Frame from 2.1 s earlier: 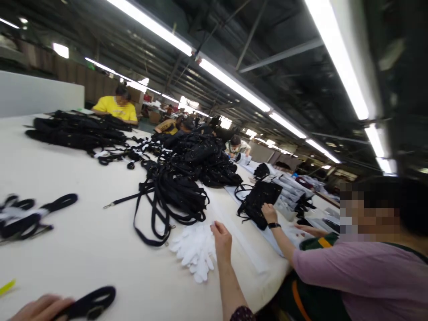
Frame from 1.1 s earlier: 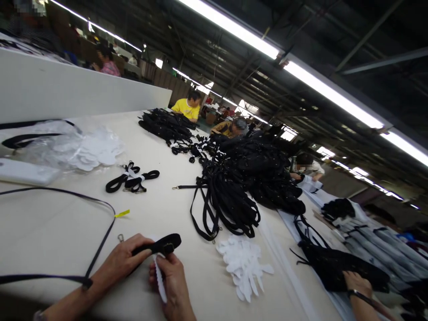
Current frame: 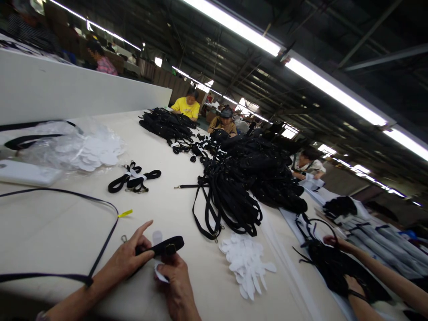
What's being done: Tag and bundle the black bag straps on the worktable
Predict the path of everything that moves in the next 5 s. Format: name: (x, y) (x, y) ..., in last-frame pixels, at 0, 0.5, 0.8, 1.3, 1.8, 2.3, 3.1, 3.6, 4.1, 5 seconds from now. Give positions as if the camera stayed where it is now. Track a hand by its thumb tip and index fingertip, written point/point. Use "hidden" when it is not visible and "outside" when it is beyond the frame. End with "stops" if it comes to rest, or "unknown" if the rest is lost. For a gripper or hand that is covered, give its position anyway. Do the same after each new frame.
black bag strap with metal clasps: (158, 249) (158, 252) (157, 256) (155, 260) (155, 256) (151, 255) (149, 256) (148, 255) (147, 257) (147, 259)
white wrap tag: (159, 266) (156, 273) (158, 266) (152, 278) (160, 256) (156, 256) (156, 256) (156, 256) (156, 254) (154, 262)
left hand: (150, 249)/(152, 224) (151, 254)/(153, 252) (150, 256)/(154, 252) (148, 259)/(153, 255) (149, 258)/(154, 255) (147, 256)/(154, 245) (147, 256)/(154, 244) (146, 256)/(153, 247) (146, 257)/(152, 248) (147, 257)/(152, 252)
right hand: (158, 268)/(160, 251) (157, 273)/(159, 258) (159, 277)/(160, 268) (158, 288)/(155, 263) (159, 262)/(153, 261) (158, 256)/(154, 258) (159, 255)/(158, 254) (159, 253)/(156, 247) (158, 252)/(155, 235) (158, 246)/(155, 246)

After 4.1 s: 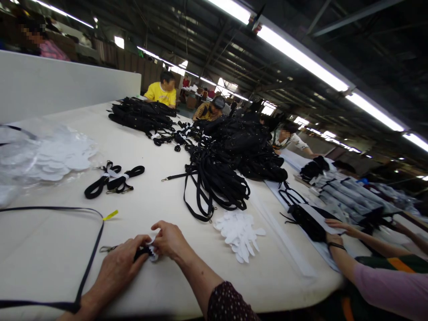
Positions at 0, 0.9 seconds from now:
right hand: (154, 245)/(149, 230) (153, 239)/(150, 240)

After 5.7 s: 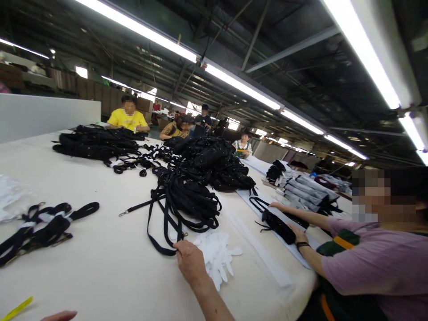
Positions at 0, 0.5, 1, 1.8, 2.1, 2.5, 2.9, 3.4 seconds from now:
black bag strap with metal clasps: (154, 239) (146, 248) (112, 267) (96, 288) (88, 289) (95, 279) (120, 249) (124, 244)
right hand: (180, 250)/(173, 246) (156, 262)/(153, 263) (132, 278)/(125, 269) (128, 276)/(115, 274) (126, 277)/(116, 273) (118, 285)/(116, 273) (124, 273)/(121, 269) (113, 297)/(109, 291)

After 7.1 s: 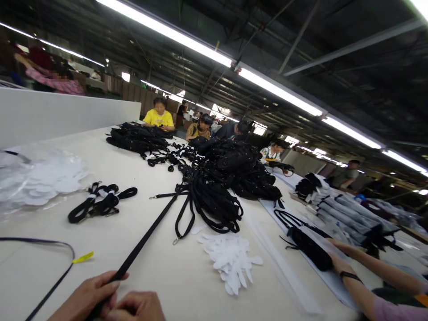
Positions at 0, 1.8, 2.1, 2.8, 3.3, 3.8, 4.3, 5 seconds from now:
black bag strap with metal clasps: (128, 262) hidden (130, 254) (144, 276) (140, 276) (141, 274) (141, 276) (147, 274)

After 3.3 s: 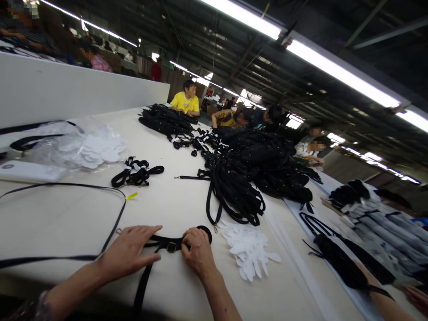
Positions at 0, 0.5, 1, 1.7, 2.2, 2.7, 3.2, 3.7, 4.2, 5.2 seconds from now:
black bag strap with metal clasps: (167, 243) (168, 242) (167, 243) (173, 243) (173, 244) (177, 244) (174, 247) (160, 239) (165, 251) (154, 251)
left hand: (156, 249)/(161, 227) (141, 238)/(152, 236) (140, 241)/(145, 241) (156, 244)/(175, 232) (162, 241)/(169, 240) (163, 242)/(166, 244) (164, 248)/(172, 245) (161, 256)/(170, 258) (157, 255)/(164, 257) (155, 239)/(164, 230)
right hand: (184, 243)/(183, 245) (191, 245)/(188, 246) (191, 243)/(187, 239) (191, 241)/(186, 241) (195, 246)/(192, 243) (198, 245)/(195, 243) (200, 248)/(199, 254) (177, 244)/(173, 239) (178, 250)/(172, 250) (172, 259)/(166, 251)

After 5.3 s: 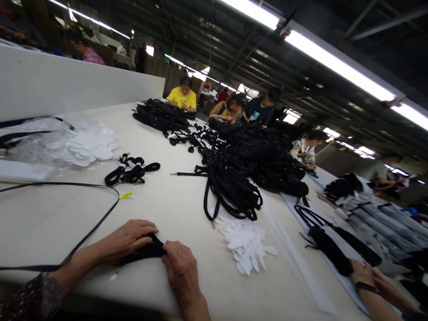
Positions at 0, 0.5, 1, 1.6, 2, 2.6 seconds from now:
black bag strap with metal clasps: (150, 251) (147, 249) (145, 248) (151, 249) (156, 257) (159, 252)
left hand: (149, 238)/(158, 231) (145, 237)/(148, 236) (139, 234)/(147, 231) (139, 252)/(148, 246) (150, 257)/(158, 250) (150, 252)/(155, 249)

